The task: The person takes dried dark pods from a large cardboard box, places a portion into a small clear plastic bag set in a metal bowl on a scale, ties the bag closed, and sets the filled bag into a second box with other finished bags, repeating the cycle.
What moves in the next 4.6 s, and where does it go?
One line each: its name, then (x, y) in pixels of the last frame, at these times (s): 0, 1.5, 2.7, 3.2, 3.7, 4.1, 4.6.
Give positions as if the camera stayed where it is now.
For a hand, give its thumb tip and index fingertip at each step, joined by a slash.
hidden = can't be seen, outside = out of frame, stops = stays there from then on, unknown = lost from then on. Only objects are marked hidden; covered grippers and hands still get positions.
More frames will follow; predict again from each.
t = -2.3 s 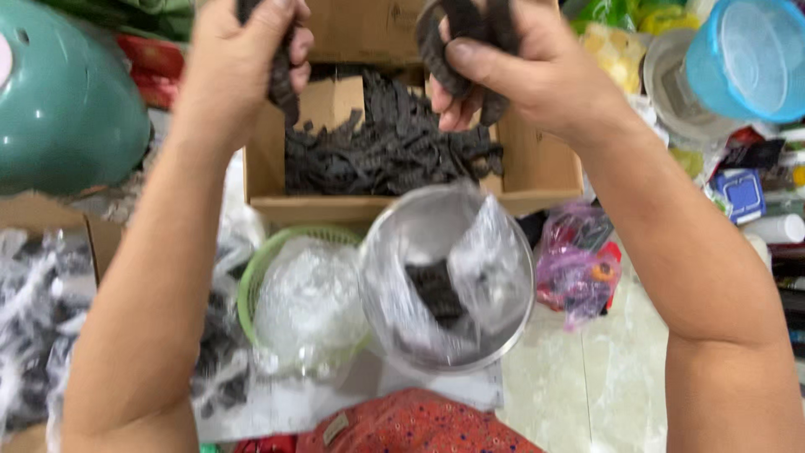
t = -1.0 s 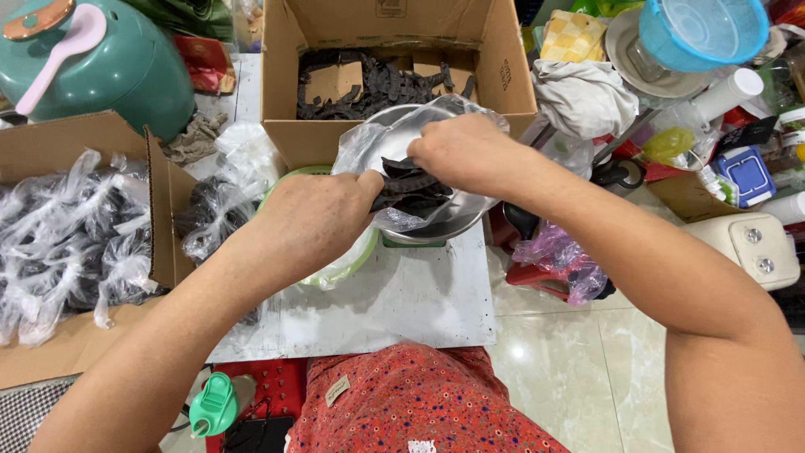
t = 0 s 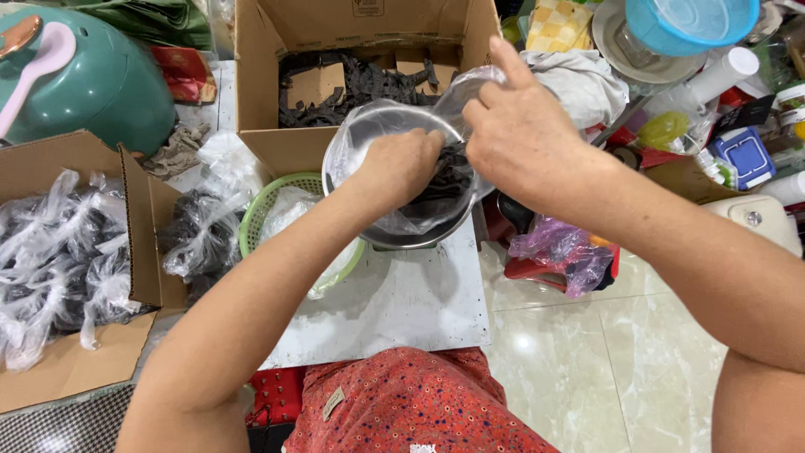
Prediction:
clear plastic bag: (421, 170) (412, 163) (390, 165) (397, 159) (399, 113) (388, 105) (350, 101)
left hand: (428, 154)/(429, 149) (340, 136)/(350, 91) (424, 132)/(441, 108) (402, 85)/(424, 103) (390, 37)/outside (359, 62)/(388, 11) (329, 2)/(357, 27)
right hand: (505, 145)/(508, 145) (444, 151)/(442, 147) (418, 97)/(403, 67) (425, 108)/(430, 81) (419, 1)/(406, 14) (399, 50)/outside (344, 58)/outside

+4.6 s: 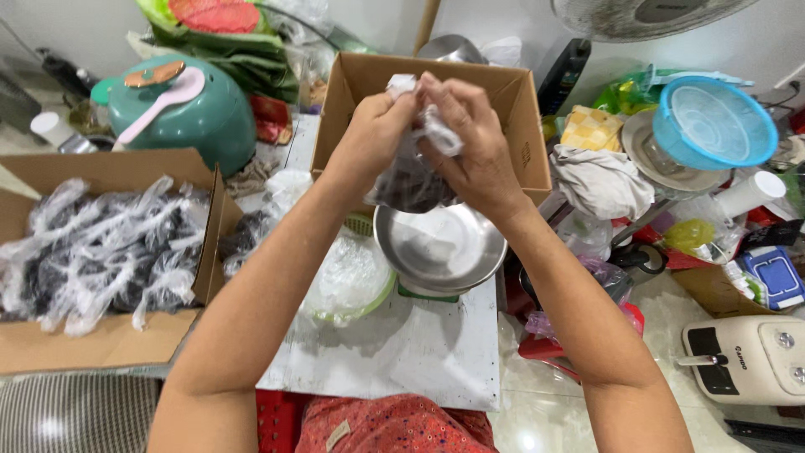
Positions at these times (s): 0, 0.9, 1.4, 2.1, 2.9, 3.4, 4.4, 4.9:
clear plastic bag: (413, 170) (256, 185) (267, 335) (286, 323) (271, 322) (295, 338) stops
clear plastic bag: hidden hidden hidden hidden (338, 263) (335, 252) (461, 195) (450, 238)
left hand: (411, 97)/(428, 117) (295, 170)/(288, 149) (271, 321)/(271, 328) (299, 323)/(282, 289) (298, 296)/(285, 275) (308, 252)/(290, 231) (381, 155)/(373, 194) (438, 234)/(443, 229)
right hand: (417, 139)/(426, 78) (287, 105)/(283, 95) (269, 286)/(266, 276) (346, 280)/(346, 267) (340, 243)/(341, 239) (341, 216)/(340, 213) (432, 221)/(422, 212) (481, 262)/(449, 212)

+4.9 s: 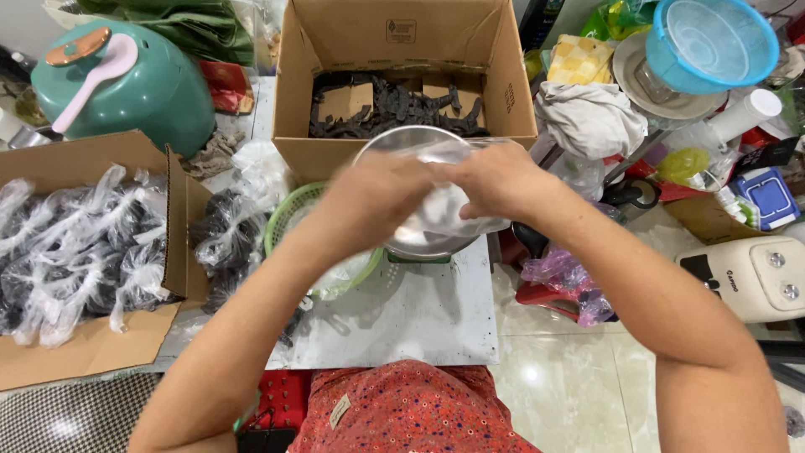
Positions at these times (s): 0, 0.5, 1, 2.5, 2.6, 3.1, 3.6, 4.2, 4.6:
pile of dark dried pods: (396, 107) (396, 107) (396, 107) (389, 124) (390, 129) (393, 88) (392, 110) (396, 99) (388, 89)
left hand: (416, 193)/(421, 187) (391, 229)/(390, 202) (411, 252)/(382, 232) (353, 185)/(338, 172) (377, 200)/(355, 197) (371, 122)/(362, 116) (322, 196)/(319, 196) (367, 98)/(370, 98) (371, 94)/(367, 89)
right hand: (468, 217)/(429, 167) (486, 211)/(462, 203) (455, 227)/(461, 213) (440, 182)/(442, 184) (437, 199)/(423, 209) (407, 134)/(385, 109) (402, 163)/(383, 155) (401, 163)/(385, 155) (400, 118)/(399, 116)

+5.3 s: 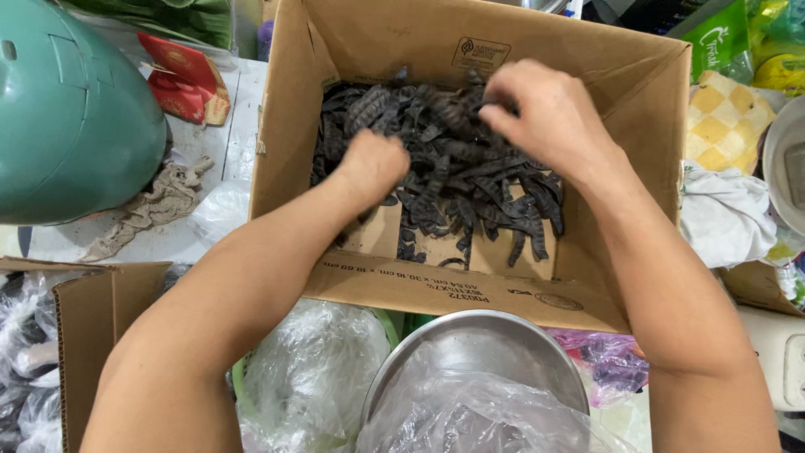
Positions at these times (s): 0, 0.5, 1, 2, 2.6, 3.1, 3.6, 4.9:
handful of dark dried pods: hidden (394, 96) (398, 91) (390, 86) (386, 73) (411, 67) (425, 65) (391, 140)
pile of dark dried pods: (440, 151) (455, 149) (459, 145) (455, 163) stops
left hand: (387, 168)/(393, 160) (383, 128)/(386, 117) (391, 120)/(394, 112) (406, 79)/(415, 90) (408, 77)/(414, 86) (432, 78)/(435, 87) (438, 81)/(442, 89) (393, 135)/(387, 138)
right hand: (482, 122)/(489, 100) (415, 242)/(418, 187) (427, 206)/(426, 192) (424, 132)/(419, 97) (442, 228)/(448, 216) (408, 247)/(402, 188) (376, 231)/(364, 196) (468, 159)/(463, 150)

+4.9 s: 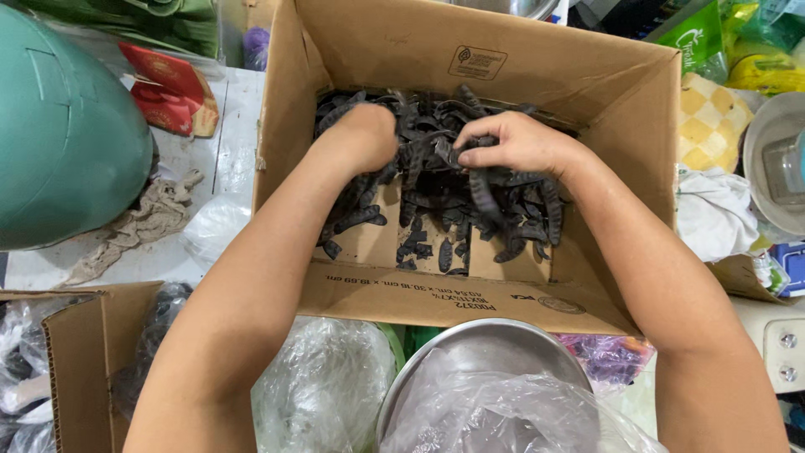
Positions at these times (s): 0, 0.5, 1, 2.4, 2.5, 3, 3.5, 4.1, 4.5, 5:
clear plastic bag: (503, 409) (503, 409) (503, 409) (502, 384) (495, 341) (490, 342) (495, 371) (494, 405) stops
handful of dark dried pods: (384, 145) (379, 79) (434, 254) (468, 350) (489, 350) (472, 280) (473, 332) (510, 425) stops
handful of dark dried pods: (472, 161) (489, 124) (637, 356) (482, 354) (482, 348) (506, 367) (515, 376) (532, 425) stops
left hand: (386, 140)/(379, 143) (402, 93)/(403, 102) (506, 341)/(530, 300) (476, 423)/(466, 399) outside/(535, 422) (491, 302)/(475, 288) (465, 385)/(431, 352) (364, 298)/(369, 268) (346, 256)/(325, 228) (412, 197)/(413, 176)
right hand: (463, 162)/(457, 154) (478, 134)/(475, 133) (605, 366)/(584, 330) (469, 337)/(467, 311) (475, 322)/(477, 289) (542, 381)/(525, 368) (552, 392)/(538, 375) (629, 342)/(622, 319) (520, 271)/(533, 245) (446, 212)/(463, 193)

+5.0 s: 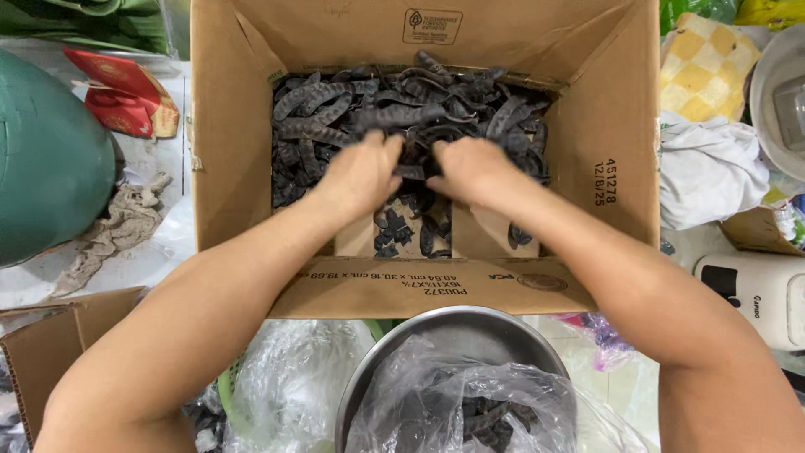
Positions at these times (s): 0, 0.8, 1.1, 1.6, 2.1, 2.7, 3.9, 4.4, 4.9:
pile of dark dried pods: (413, 132) (411, 115) (416, 116) (408, 132) (448, 138) (476, 161) (477, 180) (474, 167) (483, 152)
left hand: (391, 175)/(390, 153) (358, 230)/(367, 222) (367, 232)/(378, 226) (371, 227)/(383, 221) (370, 237)/(381, 229) (346, 233)/(354, 227) (343, 239)/(357, 233) (349, 241)/(355, 237) (366, 250)/(373, 238)
right hand: (430, 188)/(447, 167) (367, 181)/(334, 150) (339, 189)/(297, 163) (427, 178)/(417, 149) (375, 157)/(352, 131) (418, 195)/(411, 176) (447, 185)/(433, 172) (425, 189)/(403, 170) (333, 173)/(311, 145)

